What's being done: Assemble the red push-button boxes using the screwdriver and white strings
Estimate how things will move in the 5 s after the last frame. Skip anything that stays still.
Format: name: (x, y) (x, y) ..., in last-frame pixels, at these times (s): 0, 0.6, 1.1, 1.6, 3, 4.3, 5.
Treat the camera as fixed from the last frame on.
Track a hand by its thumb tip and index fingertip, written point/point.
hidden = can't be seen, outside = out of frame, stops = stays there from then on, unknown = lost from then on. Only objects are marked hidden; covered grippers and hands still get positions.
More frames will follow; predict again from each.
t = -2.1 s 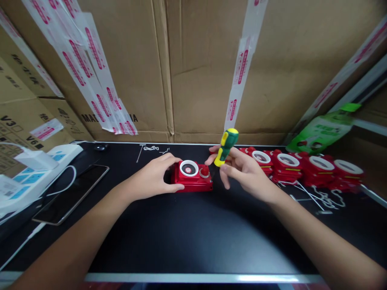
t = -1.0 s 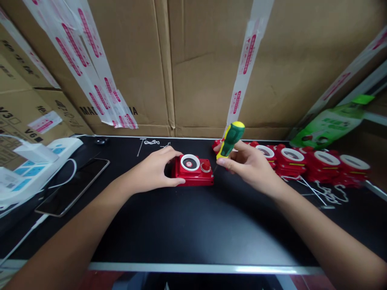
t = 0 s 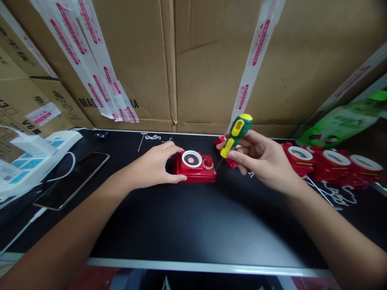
green and yellow screwdriver: (235, 137) (248, 140) (242, 135) (225, 159) (240, 148) (249, 170) (267, 139)
red box cover with round hole: (197, 165) (197, 165) (197, 165) (196, 164) (200, 168) (212, 180) (212, 180)
red box base with switch: (197, 179) (196, 179) (197, 179) (196, 178) (200, 181) (210, 194) (210, 194)
white plastic ring: (192, 159) (191, 158) (191, 158) (191, 158) (195, 162) (209, 174) (209, 174)
clear round disc: (192, 160) (191, 159) (191, 159) (191, 159) (195, 162) (209, 174) (209, 174)
black button cap with red and white center: (190, 160) (190, 160) (190, 160) (190, 160) (194, 162) (207, 175) (207, 175)
small metal screw: hidden hidden hidden hidden (222, 157) (171, 141) (169, 138)
left hand: (187, 179)/(186, 156) (187, 178)/(185, 156) (187, 179)/(185, 156) (186, 178)/(185, 156) (188, 182)/(194, 159) (171, 143)/(171, 145) (166, 139)/(170, 138)
right hand: (226, 155)/(223, 138) (223, 153)/(221, 147) (228, 152)/(225, 132) (214, 170)/(221, 167) (224, 157)/(225, 158) (232, 174)/(227, 171) (251, 140)/(243, 142)

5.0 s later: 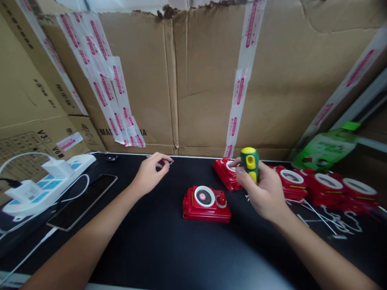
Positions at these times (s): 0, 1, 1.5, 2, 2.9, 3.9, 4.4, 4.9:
green and yellow screwdriver: (250, 165) (223, 192) stops
red box cover with round hole: (208, 203) (202, 201) (203, 199) (202, 194) (200, 235) stops
red box base with switch: (207, 217) (201, 214) (202, 213) (200, 211) (194, 192) stops
white plastic ring: (204, 197) (197, 194) (197, 193) (196, 189) (191, 231) stops
clear round disc: (204, 197) (197, 194) (197, 193) (196, 191) (191, 182) (193, 184) (195, 185) (184, 160)
black button cap with red and white center: (203, 197) (196, 194) (196, 193) (195, 192) (192, 184) stops
left hand: (168, 163)/(171, 162) (192, 219)/(197, 176) (192, 208)/(198, 180) (193, 203)/(197, 177) (185, 195)/(188, 170) (194, 191)/(198, 178) (195, 192)/(197, 187) (188, 158)/(186, 153)
right hand: (237, 166)/(232, 168) (225, 196)/(227, 192) (219, 182)/(222, 181) (211, 210)/(204, 178) (215, 261)/(198, 221) (212, 269)/(200, 226) (209, 264)/(199, 225) (209, 264)/(197, 222)

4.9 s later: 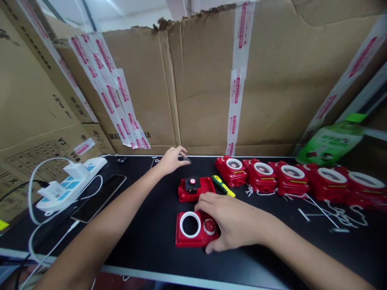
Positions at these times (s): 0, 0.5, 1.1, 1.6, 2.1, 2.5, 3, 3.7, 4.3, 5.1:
red box cover with round hole: (198, 229) (198, 229) (198, 229) (198, 229) (197, 227) (197, 218) (200, 226) (202, 228) (208, 226) (209, 226)
white plastic ring: (190, 225) (190, 226) (190, 225) (190, 225) (189, 223) (190, 209) (192, 223) (199, 223) (207, 223) (208, 223)
black button cap with red and white center: (192, 182) (192, 182) (193, 180) (184, 171) stops
left hand: (189, 158)/(188, 153) (190, 162)/(189, 152) (192, 181)/(198, 172) (187, 172)/(188, 173) (179, 164)/(182, 166) (189, 210)/(192, 197) (188, 239)/(197, 215) (190, 203)/(182, 207) (199, 244)/(199, 220) (198, 243)/(202, 222)
right hand: (208, 252)/(198, 216) (207, 250)/(200, 218) (206, 250)/(199, 218) (207, 251)/(198, 217) (205, 250)/(198, 216) (207, 237)/(198, 208) (204, 252)/(203, 220) (197, 238)/(201, 216) (203, 235)/(210, 215) (211, 236)/(212, 219)

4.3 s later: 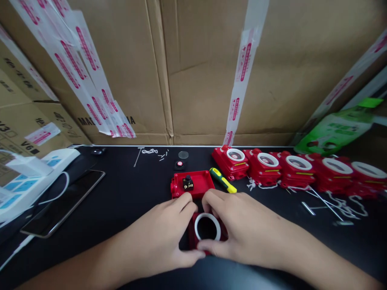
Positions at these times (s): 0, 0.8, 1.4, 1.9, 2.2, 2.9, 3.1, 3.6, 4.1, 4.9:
red box cover with round hole: (209, 232) (210, 232) (208, 232) (200, 230) (199, 231) (202, 233) (202, 232) (201, 231) stops
white plastic ring: (207, 229) (208, 228) (205, 228) (194, 226) (195, 228) (194, 228) (194, 227) (193, 227) (192, 224) (192, 223)
left hand: (198, 256)/(196, 224) (197, 253)/(201, 227) (194, 256)/(197, 224) (183, 250)/(193, 219) (184, 253)/(192, 224) (184, 253)/(187, 225) (184, 253)/(192, 219) (183, 253)/(195, 218) (183, 246)/(196, 220) (185, 247)/(184, 223)
right hand: (204, 247)/(212, 220) (214, 247)/(214, 224) (212, 252)/(208, 222) (190, 259)/(202, 219) (189, 259)/(207, 226) (193, 254)/(208, 225) (193, 251)/(207, 224) (195, 247)/(207, 224) (196, 255)/(203, 220) (189, 247)/(207, 222)

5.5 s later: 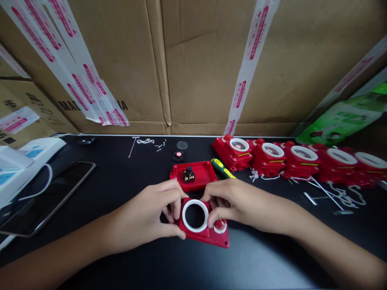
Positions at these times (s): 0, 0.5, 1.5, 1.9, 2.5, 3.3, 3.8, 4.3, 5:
left hand: (187, 240)/(175, 222) (189, 243)/(201, 208) (189, 246)/(179, 219) (188, 244)/(197, 208) (190, 245)/(187, 214) (187, 245)/(197, 202) (187, 245)/(193, 208) (187, 245)/(187, 210) (189, 245)/(179, 213)
right hand: (204, 227)/(207, 212) (187, 251)/(203, 212) (202, 229)/(207, 214) (196, 263)/(202, 210) (195, 244)/(205, 213) (204, 218)/(204, 213) (207, 202)/(201, 208) (198, 241)/(201, 211) (210, 203)/(199, 207)

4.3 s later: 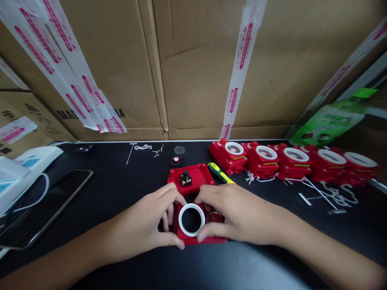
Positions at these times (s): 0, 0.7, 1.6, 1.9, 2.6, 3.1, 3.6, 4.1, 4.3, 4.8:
red box cover with round hole: (201, 224) (202, 223) (201, 224) (201, 224) (202, 226) (202, 226) (204, 228) (207, 229) stops
white plastic ring: (192, 220) (192, 220) (193, 220) (193, 217) (193, 223) (194, 220) (155, 146) (160, 143) (158, 145) (156, 152)
left hand: (186, 251)/(185, 215) (188, 251)/(177, 218) (187, 253)/(186, 210) (187, 253)/(181, 214) (187, 252)/(190, 215) (183, 237)/(188, 230) (155, 151)/(154, 151) (161, 145)/(159, 141) (158, 149)/(156, 146) (155, 155)/(154, 157)
right hand: (196, 246)/(199, 215) (208, 207)/(197, 212) (210, 225)/(203, 219) (208, 228)/(202, 218) (204, 231)/(203, 220) (201, 215)/(202, 219) (200, 211)/(204, 216) (200, 217)/(206, 217) (201, 224)/(209, 219) (201, 225)/(207, 218)

